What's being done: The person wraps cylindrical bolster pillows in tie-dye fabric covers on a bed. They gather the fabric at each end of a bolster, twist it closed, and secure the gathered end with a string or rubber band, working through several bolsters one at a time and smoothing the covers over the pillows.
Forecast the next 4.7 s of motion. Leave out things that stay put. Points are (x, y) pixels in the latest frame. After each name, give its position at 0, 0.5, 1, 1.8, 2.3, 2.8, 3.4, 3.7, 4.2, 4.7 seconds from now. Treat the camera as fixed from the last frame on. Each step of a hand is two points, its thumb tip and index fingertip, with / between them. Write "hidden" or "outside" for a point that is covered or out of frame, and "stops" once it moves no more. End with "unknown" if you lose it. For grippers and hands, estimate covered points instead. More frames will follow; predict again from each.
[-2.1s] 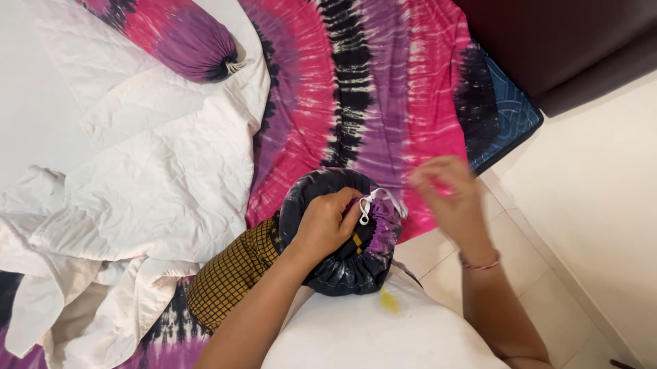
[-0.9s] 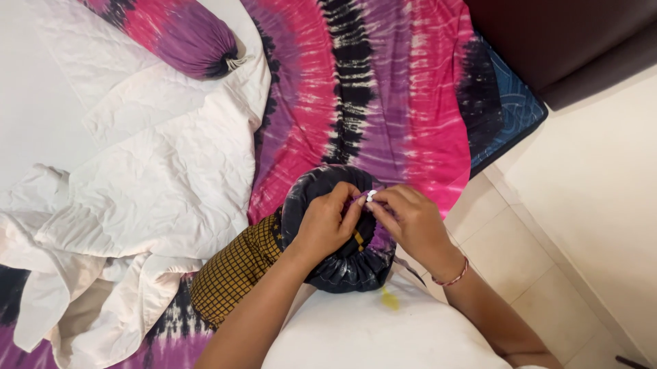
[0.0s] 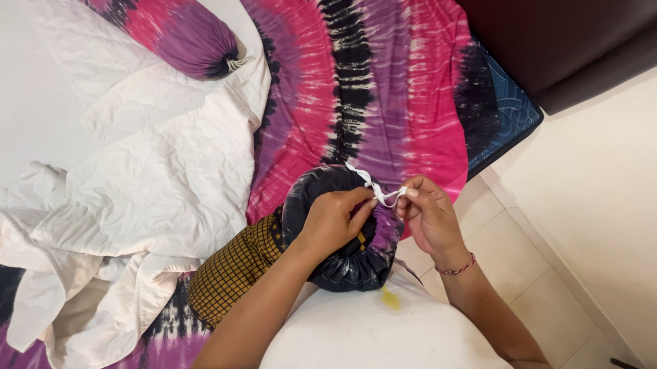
black and gold patterned bolster: (265, 253) (266, 253) (264, 254) (268, 258) (269, 256) (274, 248) (286, 284) (281, 278) (286, 253) (295, 264)
tie-dye drawstring bolster cover: (339, 230) (340, 230) (339, 229) (340, 232) (343, 231) (361, 215) (394, 198) (393, 201) (379, 156) (417, 174)
left hand: (375, 204)/(371, 197) (366, 196)/(359, 200) (362, 192)/(357, 194) (363, 196)/(360, 193) (369, 199)/(363, 191) (332, 227)/(352, 190) (336, 226)/(355, 218) (349, 233)/(353, 230) (319, 248)/(286, 201) (325, 272)/(323, 271)
right hand: (412, 189)/(409, 191) (373, 208)/(375, 183) (392, 193)/(389, 192) (373, 187)/(369, 191) (496, 148)/(487, 146) (415, 225)/(407, 180) (485, 172)/(490, 164) (480, 172)/(474, 173) (366, 168)/(371, 155) (381, 168)/(380, 170)

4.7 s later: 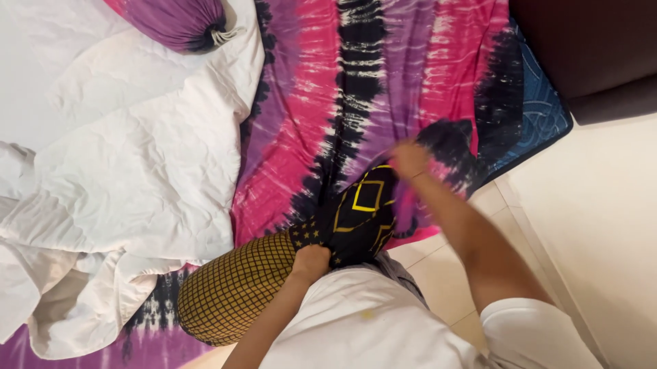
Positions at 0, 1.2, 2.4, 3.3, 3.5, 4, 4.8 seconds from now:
black and gold patterned bolster: (296, 254) (300, 215) (304, 190) (273, 207) stops
tie-dye drawstring bolster cover: (436, 169) (416, 131) (475, 29) (327, 202) (326, 204) (327, 187) (326, 188)
left hand: (326, 264)/(324, 262) (307, 222)/(306, 187) (301, 217)/(303, 188) (301, 253)/(301, 242) (297, 260)/(299, 249) (251, 192)/(256, 187) (196, 274)/(198, 287)
right hand: (398, 158)/(396, 159) (433, 160)/(431, 144) outside (364, 161)/(362, 154) (352, 151)/(355, 146) (395, 98)/(392, 106) (500, 187)/(495, 180)

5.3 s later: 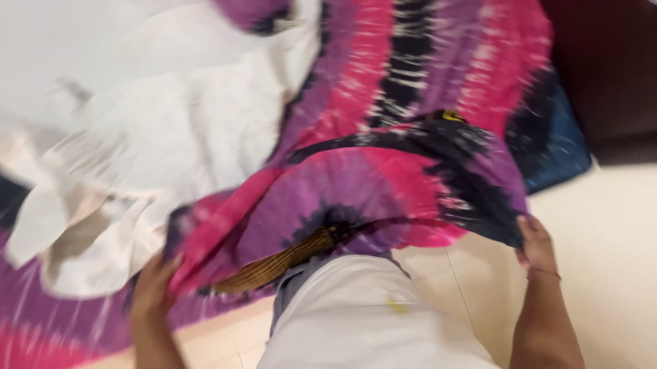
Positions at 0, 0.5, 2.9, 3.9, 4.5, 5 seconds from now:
tie-dye drawstring bolster cover: (354, 190) (331, 203) (342, 91) (340, 154) (331, 121) (346, 183)
left hand: (181, 258)/(179, 244) (178, 275)/(182, 267) (80, 206)/(61, 194) (347, 134)/(352, 97) (277, 40)/(282, 30) (148, 174)/(139, 161)
right hand: (517, 219)/(513, 217) (469, 213)/(467, 209) (623, 134)/(617, 134) (354, 133)/(356, 113) (387, 165)/(376, 155) (534, 189)/(532, 171)

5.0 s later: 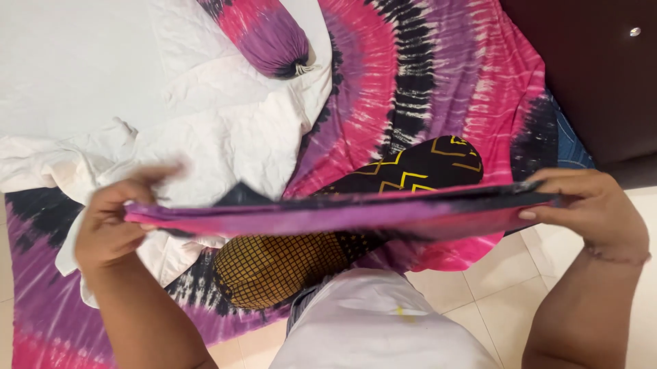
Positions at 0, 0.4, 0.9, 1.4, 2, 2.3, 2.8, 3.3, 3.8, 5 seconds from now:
tie-dye drawstring bolster cover: (344, 215) (386, 118) (375, 231) (383, 149) (373, 197) (400, 148) (368, 218) (362, 199) (361, 201) outside
left hand: (165, 211)/(158, 199) (173, 148)/(167, 130) (200, 240)/(208, 233) (303, 137)/(314, 140) (341, 166)/(350, 149) (331, 150)/(333, 132) (321, 273)/(334, 263) (329, 217)/(328, 220) (334, 228)/(338, 200) unknown
right hand: (528, 218)/(523, 201) (607, 120)/(616, 94) (556, 208)/(541, 196) (481, 127)/(475, 129) (423, 184)/(409, 149) (461, 151)/(465, 130) (423, 273)/(415, 264) (406, 204)/(398, 202) (345, 224)/(345, 200) outside

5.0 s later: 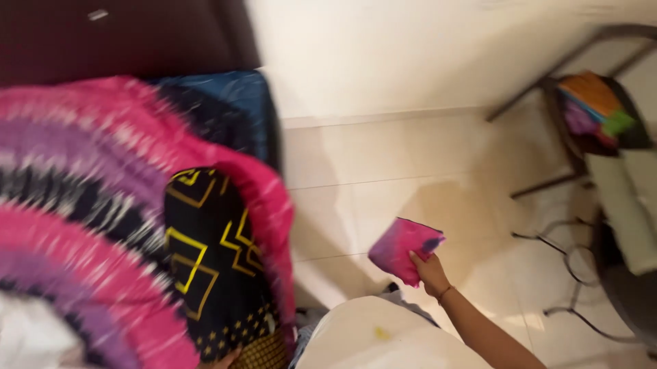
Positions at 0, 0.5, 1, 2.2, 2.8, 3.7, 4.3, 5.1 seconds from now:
black and gold patterned bolster: hidden hidden (399, 141) hidden outside outside (655, 244) hidden
tie-dye drawstring bolster cover: (404, 249) (477, 263) (508, 172) (587, 33) (587, 33) (587, 33) (587, 33) hidden
right hand: (409, 253)/(408, 251) (467, 270)/(469, 269) (499, 199)/(499, 198) (486, 159)/(488, 161) (552, 99)/(521, 95) outside (573, 250)/(609, 255) (379, 196)/(372, 191)

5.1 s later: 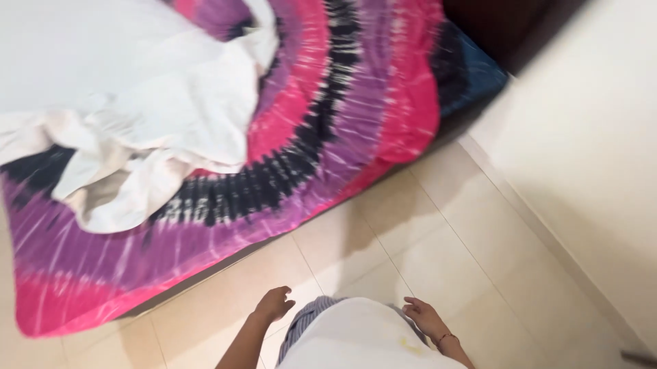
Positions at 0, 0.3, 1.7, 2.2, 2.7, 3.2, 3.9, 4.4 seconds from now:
bolster in tie-dye cover: (210, 12) (210, 12) outside (92, 53) (195, 144) (197, 147) (18, 121) (104, 155)
left hand: (293, 303)/(289, 291) (238, 307)/(231, 300) unknown
right hand: (408, 309)/(408, 300) (362, 259)/(363, 252) (142, 60)/(141, 44) (199, 147)/(200, 134) (328, 233)/(316, 220) (363, 202)/(356, 183) (145, 196)/(134, 194) (198, 149)/(207, 133)

